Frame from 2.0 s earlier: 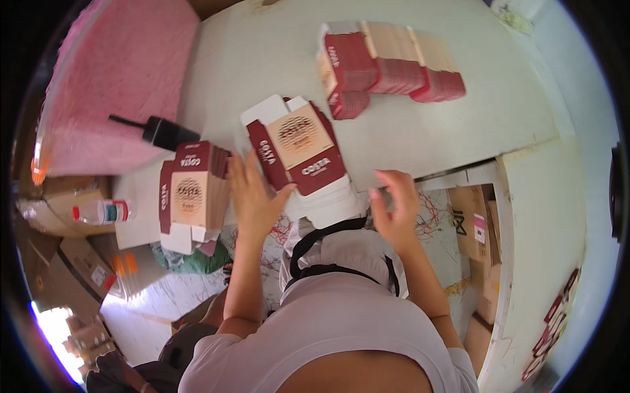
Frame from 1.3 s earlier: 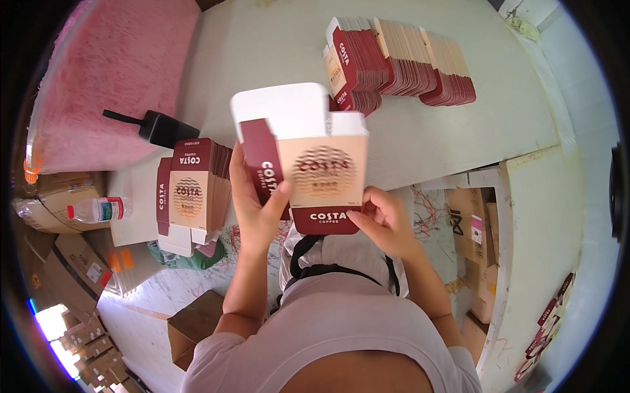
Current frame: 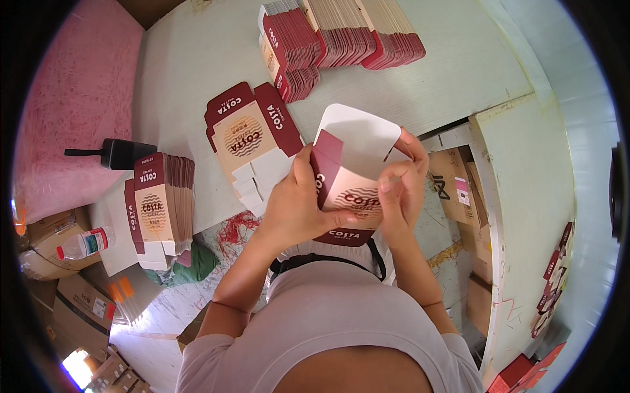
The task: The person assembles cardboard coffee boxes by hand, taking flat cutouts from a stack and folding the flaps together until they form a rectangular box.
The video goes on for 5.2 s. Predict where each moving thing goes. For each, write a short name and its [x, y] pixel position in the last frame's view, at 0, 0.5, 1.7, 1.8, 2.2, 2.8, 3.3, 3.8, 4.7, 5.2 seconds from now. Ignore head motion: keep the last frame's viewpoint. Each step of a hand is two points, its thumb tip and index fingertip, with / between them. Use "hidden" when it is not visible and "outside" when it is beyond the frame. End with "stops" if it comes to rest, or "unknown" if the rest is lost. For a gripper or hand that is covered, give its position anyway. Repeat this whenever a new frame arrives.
maroon and cream Costa coffee box: [356, 201] [351, 199] [355, 215] [353, 215] [351, 212] [361, 228] [578, 289] hidden hidden hidden
maroon and cream Costa coffee box: [242, 137] [242, 137] [242, 137] [242, 137] [242, 137] [242, 137] [242, 137] [242, 137] [253, 185] [310, 209]
left hand: [351, 210]/[310, 147] [361, 201]/[329, 138] [363, 218]/[348, 148] [361, 218]/[352, 153] [350, 201]/[347, 167] [355, 193]/[356, 190] [269, 141]/[270, 116] [247, 166]/[212, 141] [232, 173]/[221, 150] [307, 213]/[309, 174]
right hand: [378, 181]/[380, 177] [378, 175]/[389, 146] [383, 188]/[383, 175] [383, 189]/[383, 181] [378, 200]/[372, 187] [382, 208]/[380, 201] [544, 290]/[540, 291] [364, 166]/[369, 154] [310, 177]/[310, 162] [339, 179]/[357, 149]

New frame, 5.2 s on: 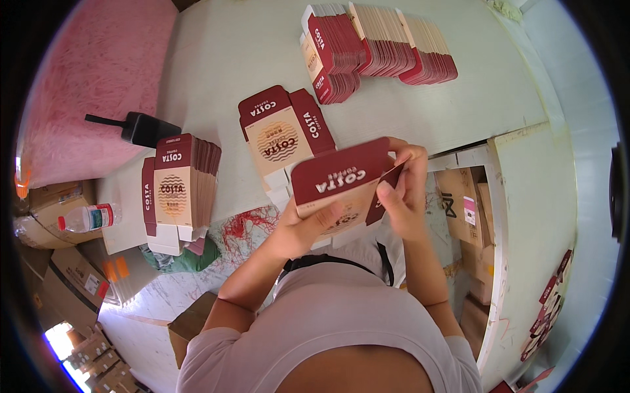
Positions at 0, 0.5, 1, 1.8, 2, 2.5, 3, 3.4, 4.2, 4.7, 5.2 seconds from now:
maroon and cream Costa coffee box: [340, 209] [384, 220] [391, 220] [361, 206] [359, 207] [368, 224] [366, 222] [362, 227] [363, 227] [363, 228] [410, 233]
left hand: [340, 212]/[346, 175] [380, 253]/[401, 202] [394, 230]/[383, 165] [365, 194]/[358, 166] [368, 191]/[357, 164] [371, 201]/[341, 147] [364, 194]/[345, 162] [372, 219]/[343, 152] [365, 194]/[371, 178] [365, 196]/[365, 190] [382, 193]/[387, 181]
right hand: [376, 183]/[394, 157] [408, 193]/[402, 170] [396, 166]/[383, 160] [401, 181]/[419, 153] [398, 183]/[415, 175] [401, 195]/[418, 169] [399, 210]/[396, 208] [397, 200]/[390, 190] [387, 212]/[389, 191] [378, 214]/[392, 203] [439, 238]/[468, 216]

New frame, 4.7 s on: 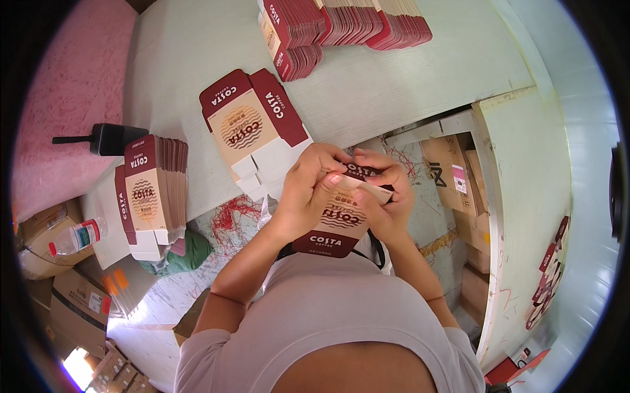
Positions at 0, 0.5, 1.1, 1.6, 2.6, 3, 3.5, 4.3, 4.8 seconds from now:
maroon and cream Costa coffee box: [343, 208] [402, 210] hidden hidden hidden hidden hidden hidden hidden
maroon and cream Costa coffee box: [241, 127] [241, 127] [241, 127] [244, 131] [313, 179] [358, 175] [362, 212] [383, 212] [393, 209]
left hand: [338, 174]/[339, 168] [358, 168]/[364, 155] [208, 134]/[186, 118] [252, 149]/[219, 123] [321, 161]/[289, 114] [375, 238]/[361, 138] [337, 180]/[327, 117] [376, 174]/[362, 142] [391, 168]/[378, 132]
right hand: [356, 192]/[370, 179] [428, 213]/[458, 187] [498, 192]/[504, 189] [293, 139]/[299, 106] [372, 147]/[377, 165] [371, 161]/[361, 161] [385, 173]/[413, 123] [409, 199]/[405, 196] [417, 197]/[420, 190]

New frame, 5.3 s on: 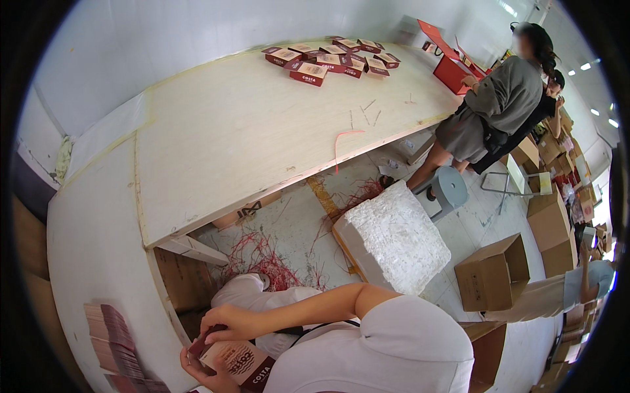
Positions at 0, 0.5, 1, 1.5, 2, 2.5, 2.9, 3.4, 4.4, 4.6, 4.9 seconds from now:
maroon and cream Costa coffee box: [236, 361] [241, 362] [236, 358] [209, 174] [235, 66] hidden hidden hidden hidden hidden hidden
left hand: [218, 357]/[181, 348] [218, 356]/[202, 346] [209, 357]/[201, 350] [193, 352]/[189, 339] outside outside outside outside outside [199, 392]/outside [206, 386]/[188, 386]
right hand: [211, 342]/[209, 336] [226, 343]/[223, 341] [230, 343]/[217, 338] [238, 171]/[251, 142] [205, 277]/[199, 268] outside/[189, 387] outside/[187, 388] outside [195, 392]/[162, 367] [193, 377]/[170, 358] [198, 370]/[194, 365]

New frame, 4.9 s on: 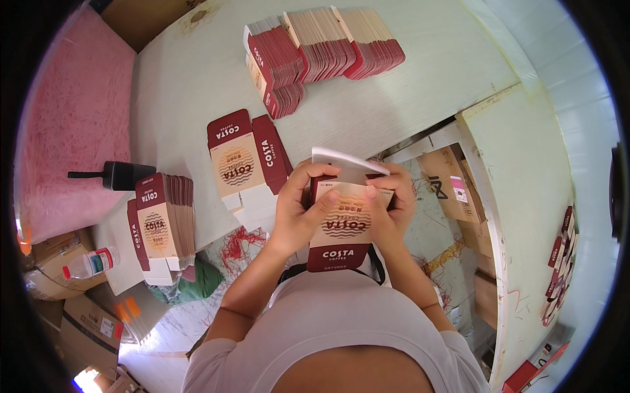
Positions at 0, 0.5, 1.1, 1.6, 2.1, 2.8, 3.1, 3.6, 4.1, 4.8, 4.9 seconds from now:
maroon and cream Costa coffee box: [345, 215] [345, 231] [345, 240] [337, 242] [333, 247] [320, 233] [322, 236] [330, 242] [447, 200] hidden hidden
left hand: [337, 194]/[328, 164] [342, 209]/[336, 170] [343, 218]/[343, 182] [334, 213]/[337, 188] [331, 215]/[329, 199] [303, 209]/[297, 191] [300, 207]/[302, 192] [312, 213]/[309, 212] [271, 181]/[277, 184] [224, 166]/[202, 142] [220, 164]/[201, 142]
right hand: [367, 190]/[373, 184] [369, 206]/[363, 193] [372, 204]/[372, 197] [370, 223]/[367, 198] [371, 213]/[361, 196] [341, 207]/[342, 185] [343, 207]/[340, 188] [344, 215]/[339, 206] [476, 210]/[478, 188] [421, 162]/[421, 158] [399, 165]/[399, 159]

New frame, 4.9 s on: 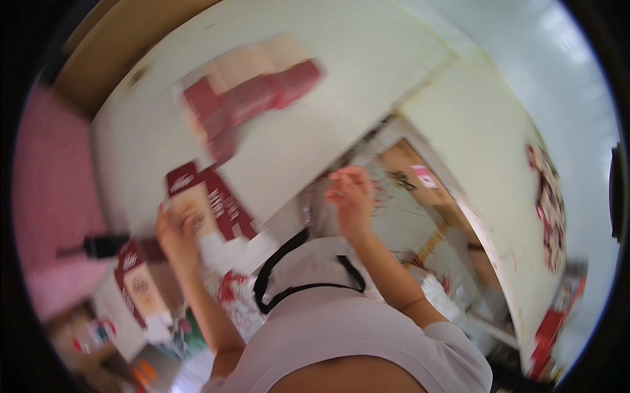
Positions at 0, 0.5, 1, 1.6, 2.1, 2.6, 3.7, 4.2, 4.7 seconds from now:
maroon and cream Costa coffee box: [191, 213] [190, 222] [236, 231] [273, 238] [284, 243] [294, 250] [300, 267] [296, 266] [549, 179]
left hand: [185, 218]/[163, 201] [186, 220]/[174, 208] [250, 231]/[223, 194] [299, 292]/[264, 194] [275, 244]/[252, 196] [289, 238]/[271, 217] [300, 259]/[285, 213] [285, 248]/[276, 230] [197, 221]/[176, 205]
right hand: [345, 178]/[345, 172] [249, 223]/[244, 196] [272, 222]/[265, 185] [266, 277]/[279, 226] [278, 231]/[300, 166] [314, 211]/[312, 209] [312, 226]/[317, 221] [314, 255]/[313, 216] [515, 210]/[514, 195]

